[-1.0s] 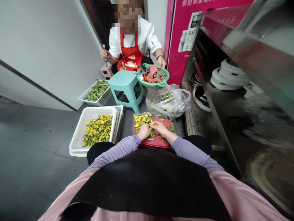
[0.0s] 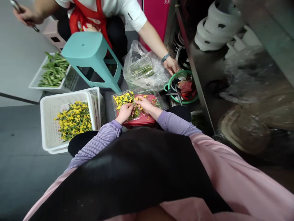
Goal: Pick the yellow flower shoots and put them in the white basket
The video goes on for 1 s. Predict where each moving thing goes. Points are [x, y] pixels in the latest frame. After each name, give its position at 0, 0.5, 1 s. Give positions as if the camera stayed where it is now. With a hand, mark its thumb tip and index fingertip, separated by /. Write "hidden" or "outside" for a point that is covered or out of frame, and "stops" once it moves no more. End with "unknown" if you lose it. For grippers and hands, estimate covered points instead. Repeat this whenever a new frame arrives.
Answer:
bunch of yellow flower shoots: [139, 105] [167, 88] hidden
left hand: [133, 106]/[135, 109] [134, 112]/[134, 114] [135, 113]/[134, 115]
right hand: [133, 101]/[137, 101] [162, 82]/[160, 81] [178, 97]/[180, 96]

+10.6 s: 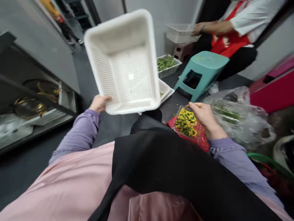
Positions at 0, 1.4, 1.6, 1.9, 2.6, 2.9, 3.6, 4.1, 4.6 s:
bunch of yellow flower shoots: hidden hidden hidden hidden [194, 125] [196, 123] [195, 123] [195, 126] [211, 127]
right hand: [188, 104]/[186, 107] [197, 127]/[198, 130] [207, 129]/[205, 126] [198, 128]/[195, 126] [194, 128]/[193, 125] [195, 122]/[195, 124] [195, 122]/[195, 122] [192, 122]/[195, 125] [208, 123]/[208, 123]

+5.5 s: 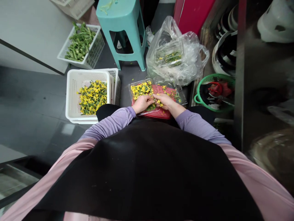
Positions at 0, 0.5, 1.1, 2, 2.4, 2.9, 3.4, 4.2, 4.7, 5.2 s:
bunch of yellow flower shoots: [158, 102] [162, 98] [155, 103] [163, 94] [159, 98] [151, 97] [149, 104] [153, 101] [156, 102] [161, 95]
left hand: [153, 99]/[151, 103] [152, 98]/[151, 99] [152, 102]/[150, 104] [152, 94]/[149, 91] [150, 95]/[149, 95] [148, 99]/[148, 100] [146, 105]/[145, 106] [148, 91]/[147, 95] [148, 104]/[148, 108] [147, 92]/[145, 87]
right hand: [151, 92]/[155, 96] [154, 96]/[159, 95] [149, 104]/[152, 100] [156, 88]/[160, 89] [151, 94]/[155, 94] [148, 100]/[149, 99] [147, 107]/[146, 104] [145, 99]/[149, 99] [147, 100]/[151, 99] [155, 89]/[157, 90]

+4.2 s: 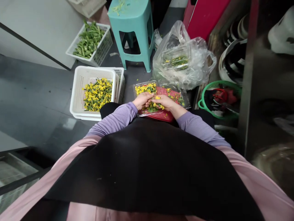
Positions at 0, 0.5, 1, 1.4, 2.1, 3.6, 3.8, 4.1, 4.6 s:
bunch of yellow flower shoots: [158, 103] [161, 104] [166, 98] [161, 102] [163, 101] [163, 102] [162, 101] [164, 105] [163, 99]
left hand: [154, 93]/[153, 97] [152, 106]/[152, 109] [152, 93]/[150, 89] [153, 95]/[151, 97] [150, 94]/[150, 95] [158, 98]/[155, 99] [157, 99]/[154, 101] [158, 99]/[154, 101] [154, 99]/[154, 102]
right hand: [150, 101]/[154, 101] [152, 101]/[156, 100] [161, 91]/[162, 93] [154, 95]/[157, 97] [157, 94]/[158, 95] [157, 101]/[157, 100] [157, 102]/[157, 102] [157, 103]/[157, 102] [157, 98]/[159, 96]

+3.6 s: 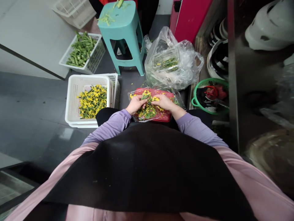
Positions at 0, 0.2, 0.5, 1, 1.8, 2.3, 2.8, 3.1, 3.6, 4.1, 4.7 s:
bunch of yellow flower shoots: [157, 103] [156, 103] [158, 106] [156, 100] [157, 103] [157, 103] [155, 105] [157, 104] [162, 100] [160, 101] [157, 103]
left hand: [151, 100]/[148, 101] [150, 101]/[147, 103] [151, 100]/[148, 103] [147, 101]/[148, 104] [152, 101]/[152, 104] [152, 104]/[151, 107] [151, 107]/[150, 110] [151, 108]/[152, 110] [151, 109]/[151, 112] [149, 107]/[148, 107] [152, 106]/[152, 107]
right hand: [151, 103]/[151, 102] [151, 104]/[151, 103] [150, 105]/[151, 104] [150, 100]/[152, 98] [150, 98]/[152, 100] [150, 98]/[153, 99] [149, 101]/[150, 100] [150, 99]/[152, 100] [155, 93]/[158, 95] unknown

